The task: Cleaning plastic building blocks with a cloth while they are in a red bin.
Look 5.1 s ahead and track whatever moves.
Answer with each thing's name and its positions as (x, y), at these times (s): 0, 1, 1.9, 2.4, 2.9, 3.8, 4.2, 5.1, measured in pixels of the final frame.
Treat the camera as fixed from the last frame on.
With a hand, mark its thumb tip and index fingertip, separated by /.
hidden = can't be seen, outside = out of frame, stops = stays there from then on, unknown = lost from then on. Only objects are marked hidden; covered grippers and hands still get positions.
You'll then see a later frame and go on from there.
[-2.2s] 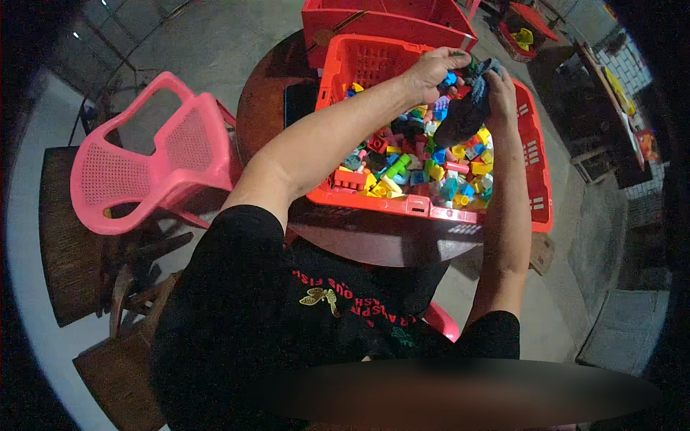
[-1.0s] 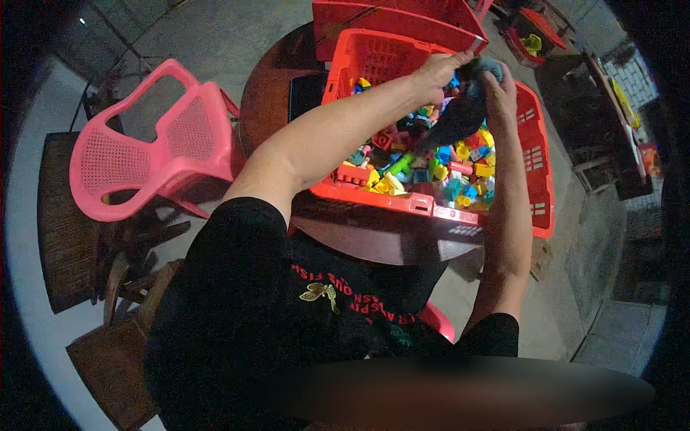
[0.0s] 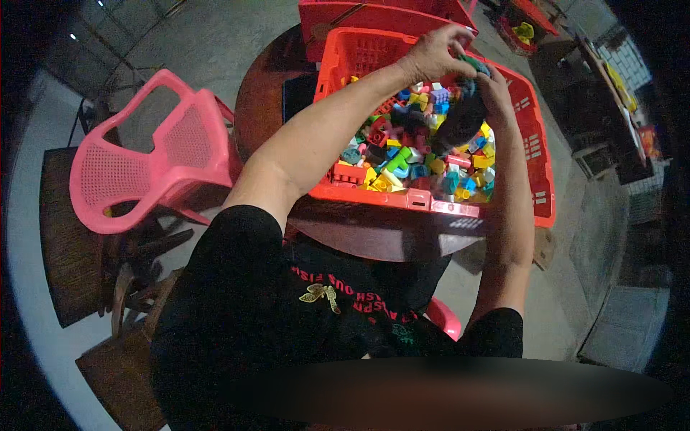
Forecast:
blue-gray cloth: (464, 113) (464, 110) (456, 101) (458, 103) (458, 104) (465, 101) (452, 101) (466, 88)
dark green block: (472, 65) hidden (443, 50) (445, 55) (450, 58) (460, 63) (444, 68) (434, 50)
small blue block: hidden hidden hidden (446, 67) (460, 67) (472, 70) (462, 62) (443, 46)
left hand: (469, 71)/(471, 41) (475, 75)/(483, 58) (445, 60)/(444, 60) (441, 44)/(448, 48) (456, 53)/(458, 56) (468, 69)/(457, 55) (455, 57)/(460, 60) (447, 43)/(446, 39)
right hand: (475, 71)/(471, 63) (468, 74)/(472, 62) (456, 74)/(465, 59) (460, 75)/(462, 62) (462, 68)/(463, 60) (478, 66)/(475, 60) (459, 65)/(462, 49) (485, 68)/(484, 48)

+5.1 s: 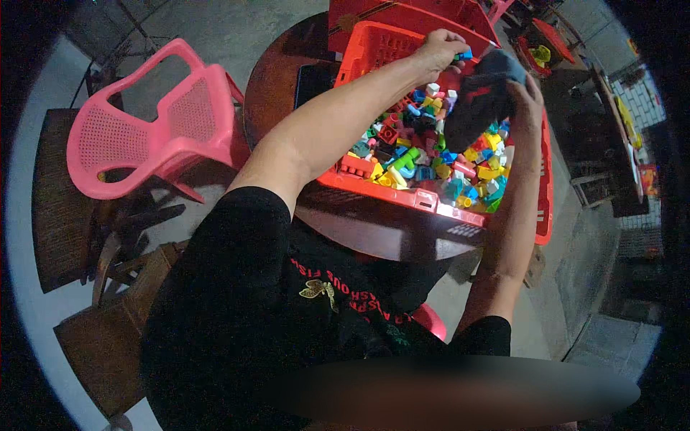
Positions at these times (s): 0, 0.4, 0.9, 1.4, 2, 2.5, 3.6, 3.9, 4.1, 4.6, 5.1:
blue-gray cloth: (482, 99) (481, 116) (480, 107) (468, 135) (481, 145) (467, 139) (486, 131) (471, 119) (471, 112) (473, 115) (461, 109)
small blue block: (466, 55) (472, 58) (480, 63) (495, 83) hidden hidden hidden hidden hidden hidden hidden
left hand: (470, 53)/(469, 48) (475, 92)/(485, 79) (483, 67)/(481, 60) (493, 90)/(502, 72) (435, 119)/(443, 110) outside (439, 105)/(451, 97) (460, 80)/(465, 80) (484, 62)/(486, 76) (485, 77)/(482, 88) (459, 94)/(463, 83)
right hand: (504, 83)/(506, 64) (492, 87)/(494, 73) (484, 77)/(498, 66) (495, 81)/(485, 76) (465, 110)/(462, 106) (461, 128)/(458, 104) (482, 100)/(486, 85) (471, 83)/(477, 70) (492, 80)/(491, 75) (490, 83)/(495, 75) (465, 90)/(466, 68)

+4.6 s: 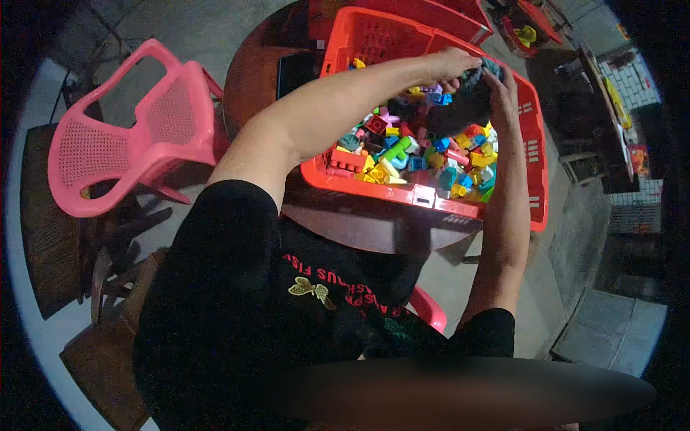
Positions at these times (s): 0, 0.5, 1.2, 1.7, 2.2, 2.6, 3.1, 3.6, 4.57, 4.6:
blue-gray cloth: (466, 103) (454, 98) (460, 97) (459, 106) (460, 100) (461, 103) (457, 105) stops
teal block: (471, 73) hidden hidden hidden (464, 60) (468, 60) (484, 64) (464, 58) (461, 63) (462, 63)
left hand: (478, 65)/(475, 76) (449, 81)/(453, 70) (473, 65)/(481, 70) (495, 85)/(512, 75) (468, 45)/(472, 61) (464, 45)/(473, 55) (484, 54)/(476, 45) (468, 37)/(475, 54) (472, 45)/(469, 54) (474, 46)/(471, 55)
right hand: (484, 71)/(488, 63) (458, 79)/(459, 56) (470, 70)/(479, 55) (488, 65)/(477, 58) (466, 74)/(475, 55) (473, 68)/(481, 60) (474, 66)/(474, 58) (464, 67)/(470, 55) (465, 67)/(465, 59) (471, 66)/(470, 59)

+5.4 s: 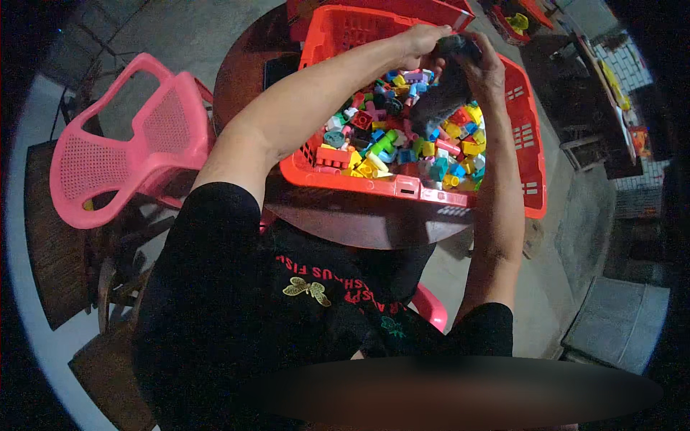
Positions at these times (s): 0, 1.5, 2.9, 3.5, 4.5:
blue-gray cloth: (446, 86) (443, 97) (454, 78) (458, 89) (465, 80)
coral red tube piece: hidden hidden (451, 40) (455, 55) (464, 43)
left hand: (451, 32)/(460, 46) (354, 109)/(351, 107) (446, 41)/(450, 33) (448, 66)/(454, 42) (454, 46)/(463, 35)
right hand: (456, 53)/(465, 36) (441, 61)/(441, 38) (468, 46)/(472, 39) (472, 49)/(468, 44) (493, 48)/(490, 38)

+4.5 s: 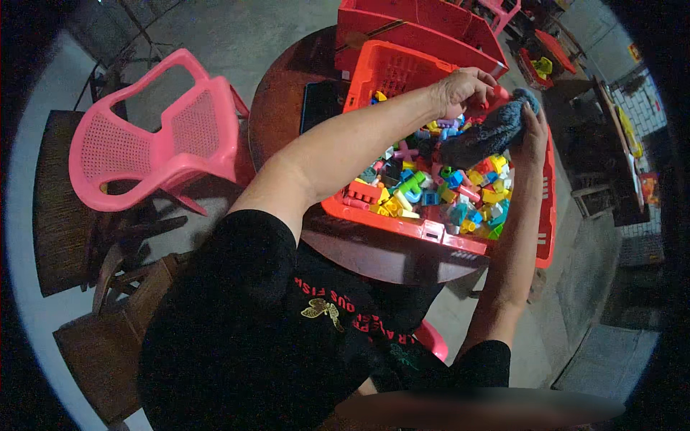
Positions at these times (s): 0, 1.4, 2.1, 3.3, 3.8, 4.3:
blue-gray cloth: (492, 131) (487, 135) (481, 135) (482, 151) (476, 150) (485, 158)
coral red tube piece: (496, 96) (488, 91) (485, 85) (475, 83) hidden hidden
left hand: (486, 99)/(495, 88) (480, 105)/(482, 92) (491, 97)/(496, 101) (486, 81)/(486, 87) (472, 7)/outside (415, 171)/(427, 157)
right hand: (521, 103)/(519, 92) (507, 101)/(509, 95) (498, 105)/(501, 95) (485, 123)/(491, 110) (482, 118)/(491, 105) (490, 115)/(498, 98)

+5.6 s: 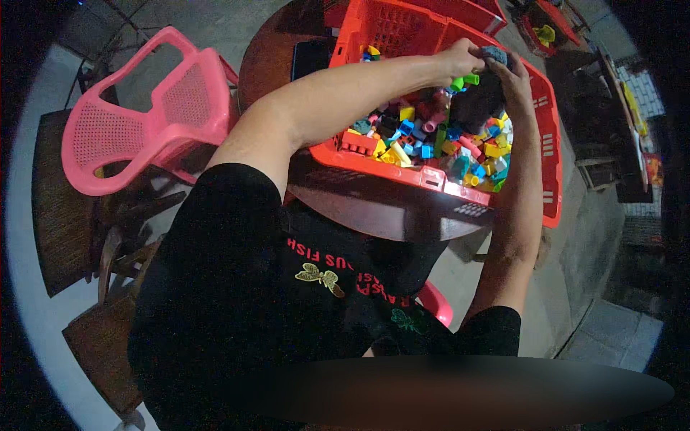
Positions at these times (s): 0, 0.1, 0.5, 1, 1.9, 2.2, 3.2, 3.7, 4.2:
lime green pipe piece: (464, 82) (473, 82) (466, 71) (487, 64) (484, 69) hidden hidden (459, 62) (460, 57)
small white block: hidden (486, 63) (473, 40) (507, 47) (503, 50) hidden hidden hidden (482, 39)
left hand: (486, 63)/(485, 55) (488, 64)/(489, 49) (479, 57)/(484, 49) (508, 51)/(507, 40) (504, 58)/(508, 41) (478, 50)/(489, 37) (472, 68)/(474, 58) (483, 46)/(485, 54) (487, 40)/(482, 37)
right hand: (490, 60)/(493, 50) (495, 60)/(494, 54) (488, 59)/(495, 45) (521, 53)/(507, 43) (511, 52)/(495, 48) (488, 54)/(499, 40) (490, 61)/(495, 42) (491, 57)/(498, 43) (495, 57)/(494, 51)

